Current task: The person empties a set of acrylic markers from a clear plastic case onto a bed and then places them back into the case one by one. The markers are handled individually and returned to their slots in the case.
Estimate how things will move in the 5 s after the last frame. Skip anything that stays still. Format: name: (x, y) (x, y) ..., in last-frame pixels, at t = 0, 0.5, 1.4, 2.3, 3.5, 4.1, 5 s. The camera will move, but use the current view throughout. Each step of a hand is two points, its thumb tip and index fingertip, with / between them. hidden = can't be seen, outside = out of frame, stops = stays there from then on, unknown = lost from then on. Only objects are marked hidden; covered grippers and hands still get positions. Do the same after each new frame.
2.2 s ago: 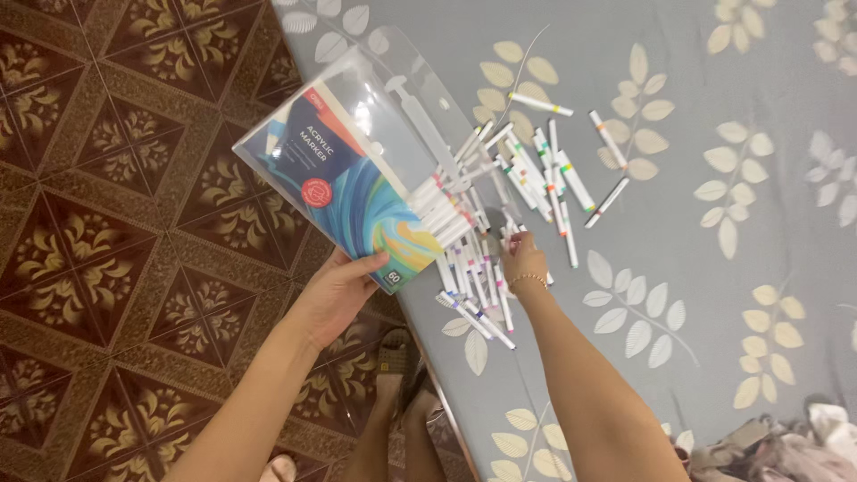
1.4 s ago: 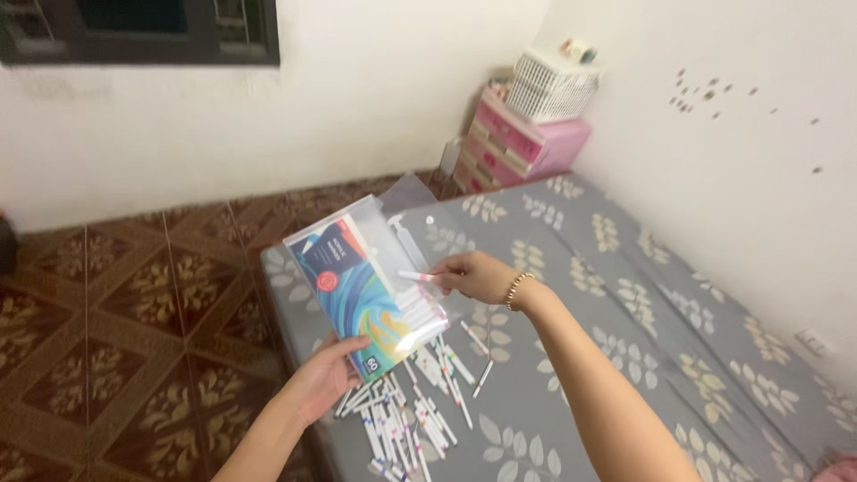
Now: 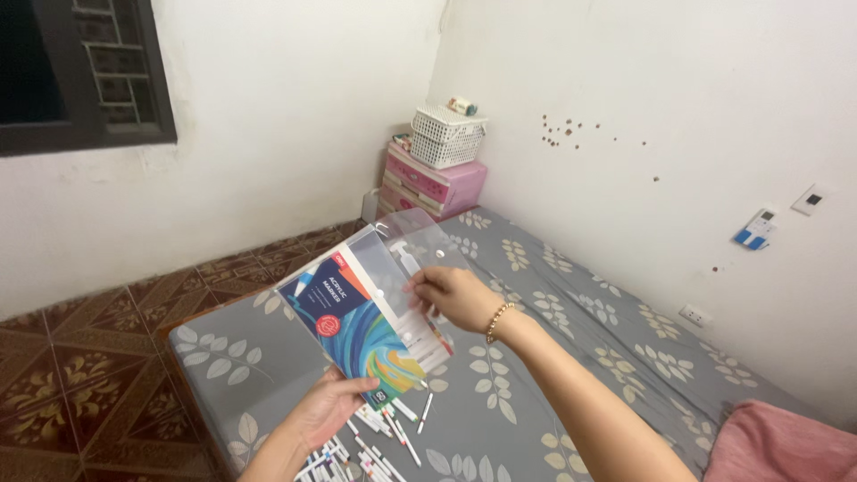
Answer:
clear plastic acrylic marker case: (364, 315) (322, 335) (282, 366) (319, 334) (344, 314) (339, 323) (287, 359)
white marker with black band: hidden hidden (363, 410) (385, 288) (390, 317) hidden hidden
left hand: (374, 380)/(371, 353) (346, 382)/(336, 372) (304, 401)/(297, 395) (333, 375)/(328, 366) (346, 360)/(350, 350) (345, 370)/(355, 367) (298, 394)/(298, 387)
right hand: (420, 288)/(412, 292) (423, 301)/(416, 289) (370, 435)/(362, 422) (412, 283)/(409, 288) (397, 304)/(398, 323) (410, 278)/(393, 293) (382, 435)/(386, 419)

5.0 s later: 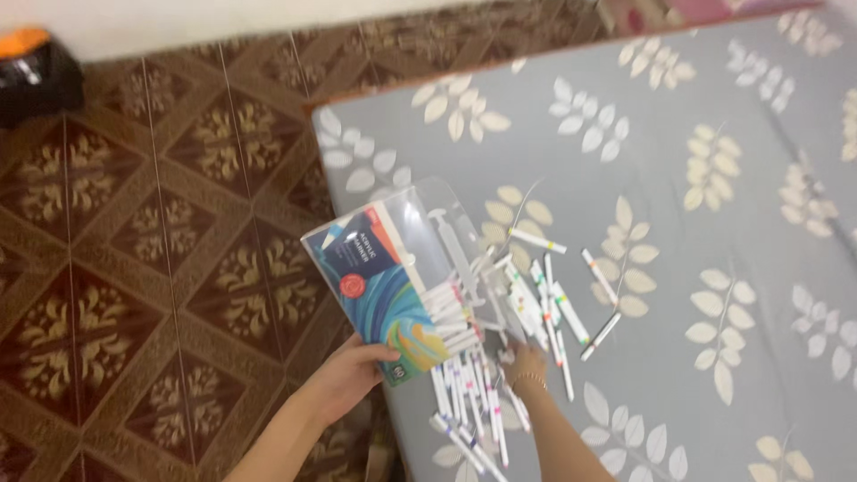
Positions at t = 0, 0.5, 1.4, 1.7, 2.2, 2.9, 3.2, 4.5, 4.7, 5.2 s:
clear plastic acrylic marker case: (391, 284) (404, 289) (420, 284) (437, 290) (452, 379) (479, 448) (486, 436) (370, 297) (370, 305) (383, 313)
white acrylic marker: hidden hidden (550, 199) (539, 215) (590, 410) outside outside hidden hidden hidden
left hand: (394, 352)/(400, 328) (410, 349)/(410, 326) (421, 353)/(420, 324) (412, 375)/(432, 342) outside/(430, 404) outside/(475, 477) outside/(490, 445) (367, 354)/(379, 329) (368, 361)/(375, 338) (378, 364)/(385, 344)
right hand: (500, 363)/(510, 344) (486, 359)/(494, 347) (549, 211)/(534, 190) (541, 234)/(520, 210) (678, 471)/(644, 400) outside outside/(555, 450) (524, 338)/(523, 319) (491, 364)/(484, 355) (490, 382)/(481, 369)

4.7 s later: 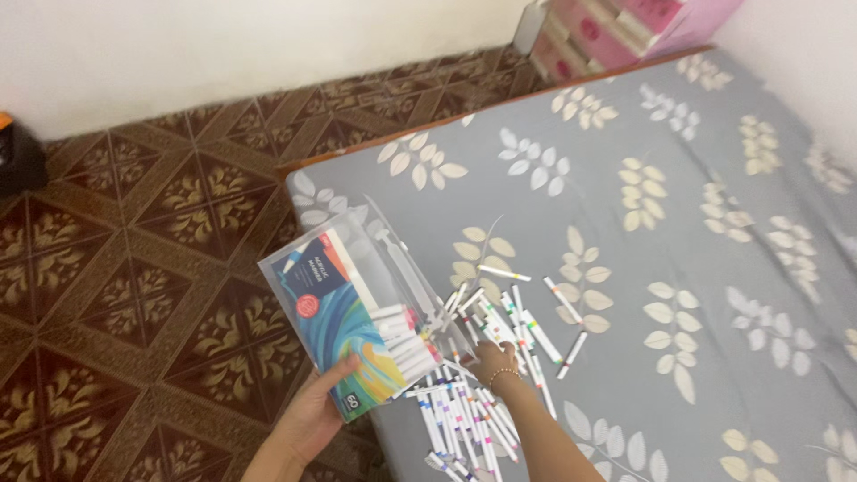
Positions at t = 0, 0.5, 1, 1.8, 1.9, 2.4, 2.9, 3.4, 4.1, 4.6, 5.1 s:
clear plastic acrylic marker case: (348, 311) (362, 318) (376, 312) (407, 355) (413, 359) (431, 354) (426, 339) (369, 329) (352, 316) (357, 325) (404, 309)
white marker with gray band: hidden hidden (496, 280) (677, 351) (703, 345) (551, 342) (474, 387) hidden hidden hidden hidden
left hand: (350, 360)/(356, 343) (360, 363)/(366, 348) (373, 358)/(379, 335) (377, 455)/(407, 375) (380, 467)/(414, 380) (396, 478)/(443, 382) (407, 427)/(442, 385) (352, 367)/(387, 352) (333, 356)/(354, 354) (342, 362)/(360, 359) (398, 347)/(414, 339)
right hand: (472, 368)/(465, 361) (475, 388)/(465, 378) (511, 298)/(510, 296) (769, 320)/(720, 329) outside/(789, 323) (620, 327)/(674, 306) (512, 366)/(485, 333) (575, 258)/(562, 239) (467, 403)/(454, 392) (467, 399)/(462, 395) (521, 273)/(513, 254)

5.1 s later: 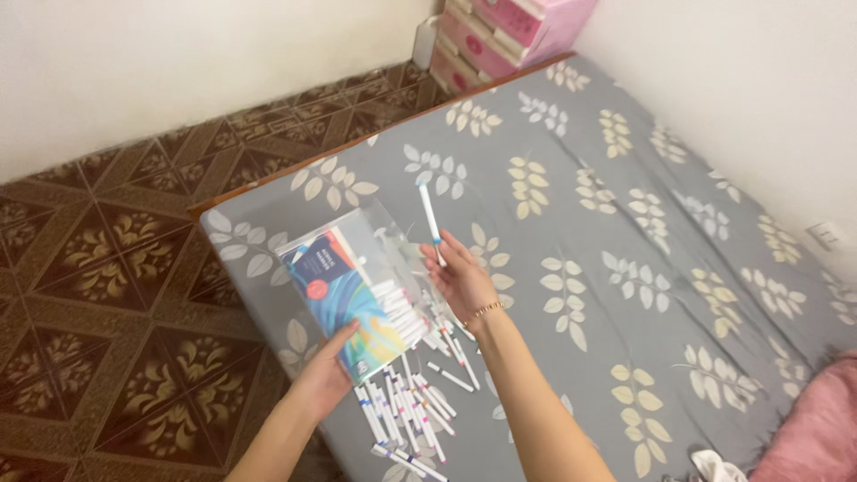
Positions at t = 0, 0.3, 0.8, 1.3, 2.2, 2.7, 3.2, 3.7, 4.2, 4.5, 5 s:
clear plastic acrylic marker case: (354, 295) (366, 282) (382, 298) (407, 305) (337, 300) (291, 297) (305, 303) (310, 310) (318, 303) (331, 316) (374, 332)
white marker with blue cap: (431, 222) (473, 254) (497, 224) (463, 237) hidden hidden hidden hidden hidden hidden hidden
white marker with purple band: hidden hidden hidden hidden hidden hidden hidden hidden (441, 260) (408, 277) (424, 294)
left hand: (354, 326)/(367, 321) (366, 318)/(376, 307) (367, 340)/(390, 325) (382, 350)/(403, 322) (326, 343)/(352, 325) (291, 337)/(308, 325) (306, 338)/(320, 333) (308, 344)/(322, 340) (315, 337)/(325, 327) (320, 351)/(332, 336) (328, 365)/(358, 354)
right hand: (444, 245)/(437, 234) (429, 259)/(411, 246) (464, 243)/(477, 226) (457, 229)/(465, 208) (422, 241)/(410, 219) (423, 347)/(421, 340) (413, 387)/(398, 364) (425, 376)/(413, 371) (444, 251)/(436, 247) (422, 284)/(407, 272) (445, 301)/(438, 290)

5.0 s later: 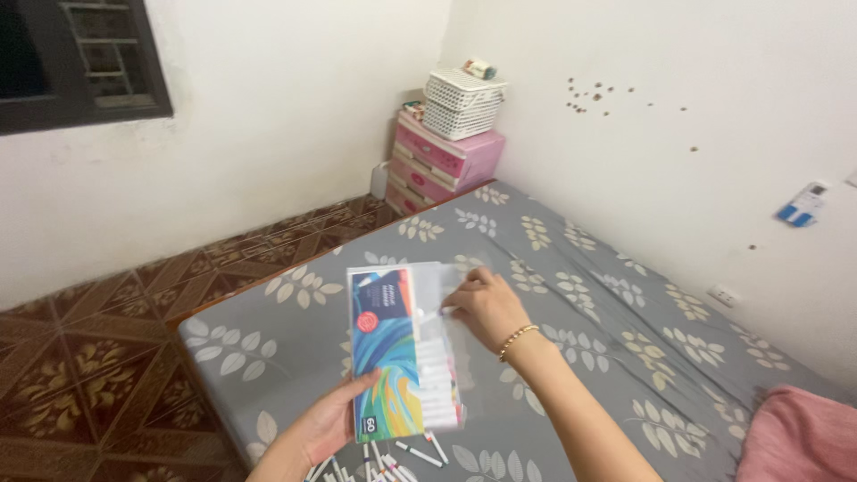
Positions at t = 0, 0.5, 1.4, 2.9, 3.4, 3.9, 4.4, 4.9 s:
clear plastic acrylic marker case: (403, 351) (411, 351) (348, 363) (333, 369) (362, 347) (381, 340) stops
white marker with orange band: hidden hidden hidden (439, 342) (429, 284) (420, 279) (414, 293) (405, 302)
left hand: (374, 373)/(389, 373) (379, 372)/(397, 372) (333, 383)/(347, 381) (329, 389)/(335, 389) (352, 376)/(362, 369) (357, 373)/(374, 357) (349, 367)/(373, 359) (353, 366)/(379, 364)
right hand: (454, 317)/(449, 309) (478, 306)/(469, 296) (452, 350)/(454, 336) (445, 356)/(441, 362) (438, 290)/(441, 287) (428, 279)/(443, 275) (422, 300)/(402, 291) (408, 308)/(399, 302)

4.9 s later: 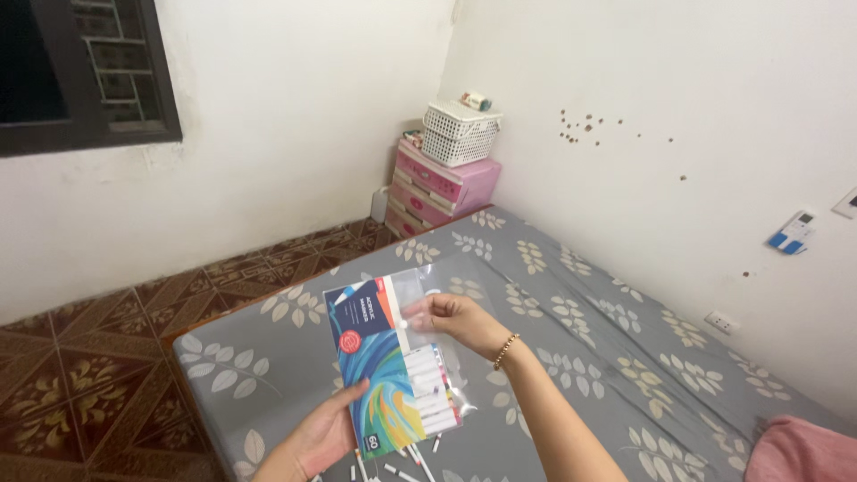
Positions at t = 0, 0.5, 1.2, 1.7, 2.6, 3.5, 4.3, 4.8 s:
clear plastic acrylic marker case: (391, 363) (387, 370) (375, 372) (379, 373) (369, 377) (382, 374) (393, 407) (388, 410)
white marker with orange band: (416, 319) (411, 338) (419, 345) (407, 329) hidden hidden hidden hidden
left hand: (363, 381)/(387, 381) (358, 385)/(377, 384) (343, 381)/(368, 383) (345, 389)/(370, 385) (334, 362)/(360, 349) (346, 363)/(367, 370) (368, 357)/(397, 385) (359, 362)/(390, 385)
right hand: (419, 325)/(410, 319) (418, 344)/(405, 330) (454, 335)/(442, 333) (437, 322)/(434, 317) (410, 400)/(389, 372) (387, 445)/(382, 403) (397, 439)/(370, 416) (390, 426)/(395, 415)

